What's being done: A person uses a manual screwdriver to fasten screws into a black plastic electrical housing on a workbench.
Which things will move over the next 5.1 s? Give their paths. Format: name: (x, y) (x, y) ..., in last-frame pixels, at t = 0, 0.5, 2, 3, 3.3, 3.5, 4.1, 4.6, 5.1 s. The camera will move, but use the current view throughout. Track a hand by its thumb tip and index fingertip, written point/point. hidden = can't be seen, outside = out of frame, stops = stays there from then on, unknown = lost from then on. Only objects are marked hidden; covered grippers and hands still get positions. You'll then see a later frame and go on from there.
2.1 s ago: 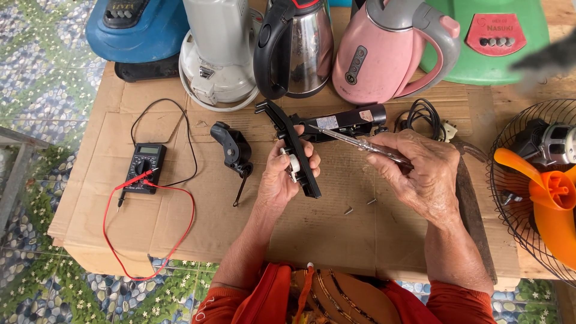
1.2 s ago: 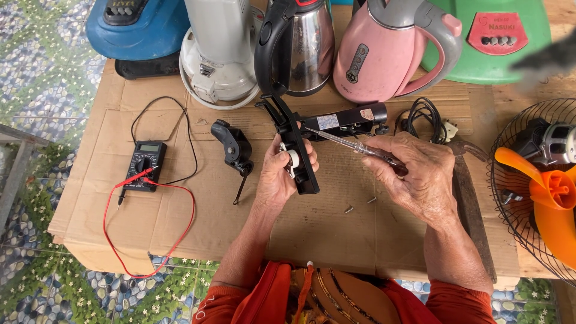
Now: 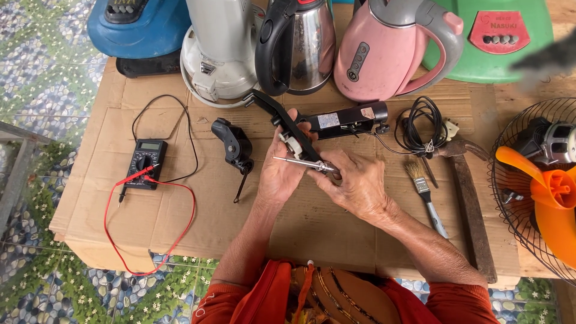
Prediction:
black plastic housing with white rotary switch: (292, 131) (295, 129) (311, 141) (311, 137) (306, 135) (306, 133) (312, 140) (302, 139) (305, 121)
metal screwdriver with translucent handle: (313, 165) (308, 170) (329, 140) (336, 122) (332, 124) (336, 124) (330, 132) (357, 108) (349, 116)
left hand: (282, 142)/(291, 113) (291, 143)/(298, 121) (311, 157)/(314, 129) (326, 163)/(311, 133) (323, 159)/(306, 128) (324, 159)/(308, 127) (312, 153)/(312, 129) (300, 142)/(309, 128) (309, 128)/(313, 119)
right hand: (311, 171)/(322, 157) (311, 172)/(315, 155) (324, 146)/(333, 142) (334, 137)/(337, 145) (332, 134)/(334, 145) (328, 138)/(333, 143) (325, 144)/(333, 142) (352, 121)/(343, 124) (335, 141)/(338, 130)

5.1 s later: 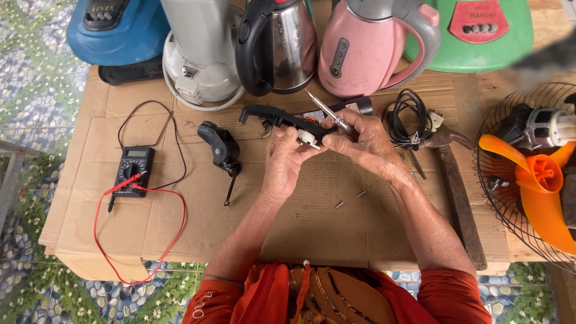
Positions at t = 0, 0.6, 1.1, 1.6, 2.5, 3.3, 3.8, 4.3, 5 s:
black plastic housing with white rotary switch: (290, 121) (339, 100) (330, 94) (319, 116) (304, 121) (311, 126) (322, 132) (316, 130) (311, 128)
metal screwdriver with translucent handle: (332, 114) (363, 92) (351, 88) (334, 112) (314, 135) (321, 109) (319, 115) (325, 111) (327, 114)
left hand: (294, 128)/(298, 119) (341, 118)/(346, 95) (323, 104)/(334, 83) (305, 124)/(315, 109) (291, 137)/(301, 121) (306, 150)/(297, 115) (311, 154)/(307, 120) (306, 149)/(304, 119) (305, 147)/(299, 118)
right hand: (320, 139)/(323, 128) (353, 104)/(351, 104) (336, 115)/(337, 106) (321, 132)/(329, 125) (315, 138)/(317, 129) (320, 127)/(322, 132) (323, 135)/(325, 139) (322, 133)/(321, 136) (316, 130)/(313, 128)

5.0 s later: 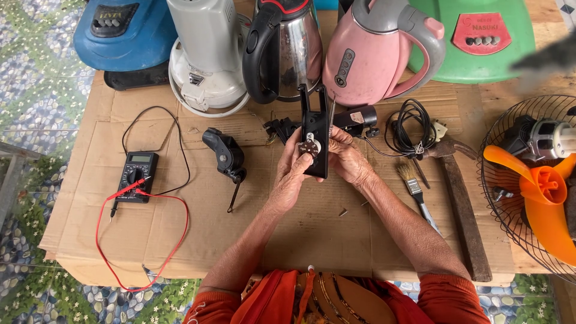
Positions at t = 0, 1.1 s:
black plastic housing with white rotary switch: (315, 135) (303, 136)
left hand: (310, 155)/(304, 125) (306, 154)/(297, 143)

